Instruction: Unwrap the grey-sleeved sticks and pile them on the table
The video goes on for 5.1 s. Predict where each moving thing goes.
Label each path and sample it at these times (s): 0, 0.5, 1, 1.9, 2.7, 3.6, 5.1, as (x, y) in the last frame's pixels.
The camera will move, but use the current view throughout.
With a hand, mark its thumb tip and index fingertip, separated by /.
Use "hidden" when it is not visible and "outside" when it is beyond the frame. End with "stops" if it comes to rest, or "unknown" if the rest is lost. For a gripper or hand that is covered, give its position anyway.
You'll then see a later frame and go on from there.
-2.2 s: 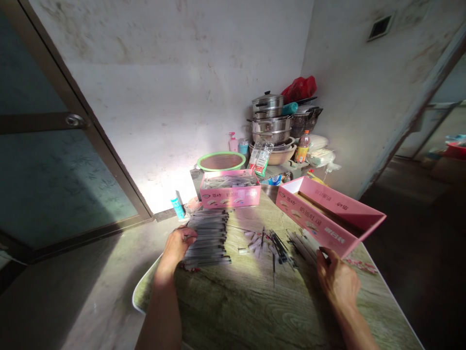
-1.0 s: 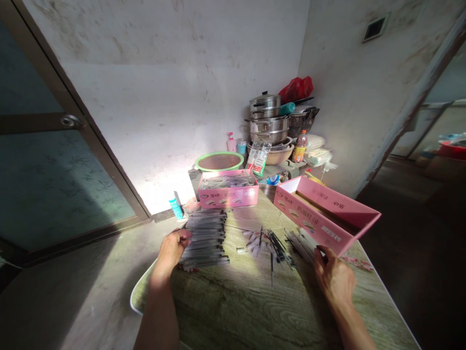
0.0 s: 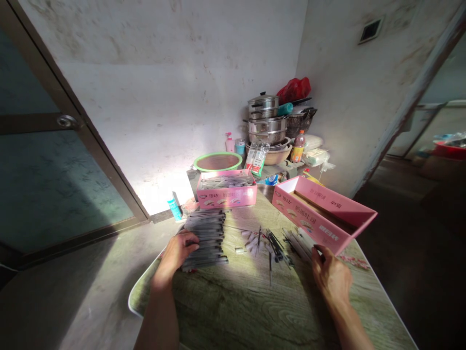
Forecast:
left hand: (196, 244)/(198, 244) (197, 242)/(201, 241) (254, 241)/(257, 245) (259, 238)/(258, 238) (256, 235)/(255, 240) (256, 236)/(255, 241) (254, 233)/(254, 235)
right hand: (315, 251)/(317, 250) (314, 250)/(314, 249) (289, 248)/(282, 260) (289, 248)/(288, 264) (289, 251)/(286, 264) (287, 255)/(288, 264) (283, 257)/(281, 262)

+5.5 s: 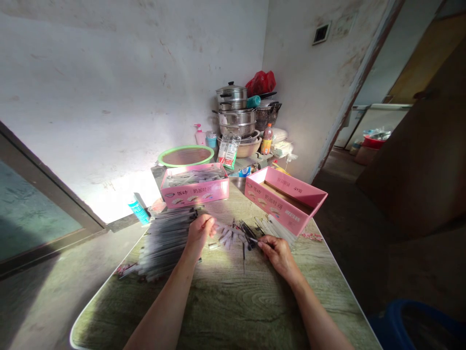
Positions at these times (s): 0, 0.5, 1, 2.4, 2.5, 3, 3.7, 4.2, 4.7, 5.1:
grey-sleeved stick: hidden hidden hidden hidden hidden hidden (168, 254) (167, 254) (240, 228) (245, 239)
left hand: (214, 219)/(215, 222) (217, 219)/(217, 222) (200, 221)/(202, 218) (232, 245)/(237, 242) (226, 244)/(232, 236) (145, 257)/(149, 255) (149, 259)/(154, 256) (149, 256)/(153, 254) unknown
right hand: (259, 242)/(259, 250) (258, 241)/(256, 236) (279, 237)/(281, 239) (275, 236)/(277, 234) (276, 236)/(278, 234) (275, 235)/(277, 233) (276, 236)/(277, 233) (276, 235)/(277, 233) (265, 233)/(257, 245) (265, 233)/(261, 246)

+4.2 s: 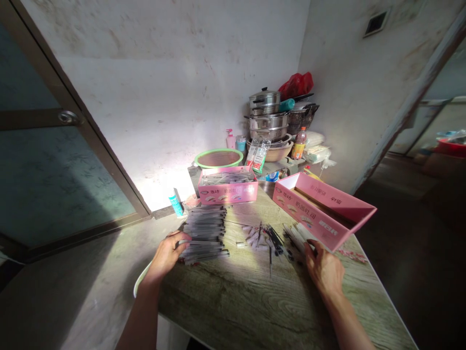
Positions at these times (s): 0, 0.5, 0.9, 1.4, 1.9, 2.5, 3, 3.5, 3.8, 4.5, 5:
grey-sleeved stick: (202, 243) (269, 231) (273, 243) (272, 242) (270, 242) (270, 242) (272, 244) (269, 237) (270, 239) (263, 232) hidden
right hand: (307, 245)/(308, 243) (296, 240)/(287, 251) (296, 240)/(290, 253) (292, 243)/(289, 256) (289, 246)/(288, 257) (289, 245)/(287, 255) (286, 249)/(289, 255) (286, 245)/(285, 247) (289, 244)/(287, 252) (293, 242)/(290, 244) (302, 241)/(301, 251)

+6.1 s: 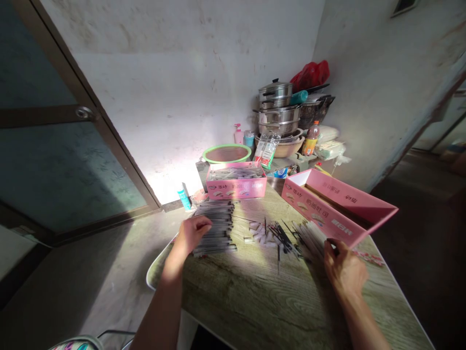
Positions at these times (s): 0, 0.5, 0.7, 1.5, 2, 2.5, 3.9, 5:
grey-sleeved stick: (216, 250) (217, 251) (218, 252) (282, 242) (281, 241) stops
left hand: (211, 227)/(213, 227) (200, 259)/(203, 261) (201, 262)/(205, 262) (264, 241)/(266, 242) (263, 240)/(264, 239) (262, 237)/(262, 237) stops
right hand: (327, 244)/(329, 244) (327, 244)/(329, 243) (328, 244)/(328, 242) (305, 240)/(300, 253) (305, 239)/(298, 255) (301, 243)/(297, 255) (302, 245)/(303, 255) (294, 247)/(293, 252)

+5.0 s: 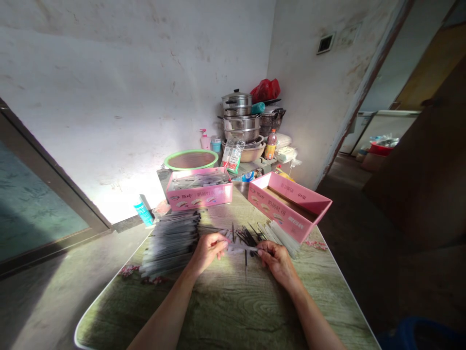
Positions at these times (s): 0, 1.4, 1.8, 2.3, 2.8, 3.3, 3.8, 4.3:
grey-sleeved stick: (243, 247) (245, 244) (245, 243) (244, 245) (244, 246) (223, 229) (237, 239) hidden
left hand: (228, 242)/(228, 245) (227, 240)/(227, 242) (225, 239)/(227, 241) (227, 243)/(230, 241) (224, 240)/(227, 240) (211, 228)/(211, 227) (222, 235)/(224, 234) (229, 239)/(233, 237)
right hand: (258, 249)/(258, 254) (263, 247)/(263, 250) (263, 247)/(263, 249) (260, 248)/(261, 249) (259, 250)/(259, 256) (274, 242)/(277, 249) (262, 246)/(257, 242) (282, 241)/(281, 244)

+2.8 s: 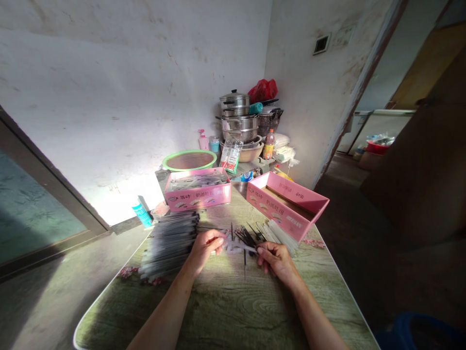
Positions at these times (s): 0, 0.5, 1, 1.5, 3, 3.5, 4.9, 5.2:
grey-sleeved stick: (242, 246) (222, 229) (236, 239) hidden hidden hidden hidden hidden
left hand: (223, 240)/(226, 240) (210, 228)/(210, 227) (221, 235)/(223, 234) (228, 239)/(232, 237) (195, 242)/(200, 236) (186, 245)/(191, 239) (244, 255)/(247, 257) (229, 246)/(232, 242)
right hand: (257, 249)/(258, 256) (272, 241)/(276, 248) (261, 245)/(256, 241) (280, 241)/(280, 243) (276, 244)/(278, 244) (276, 244)/(278, 244) (248, 253)/(251, 267) (255, 247)/(259, 260)

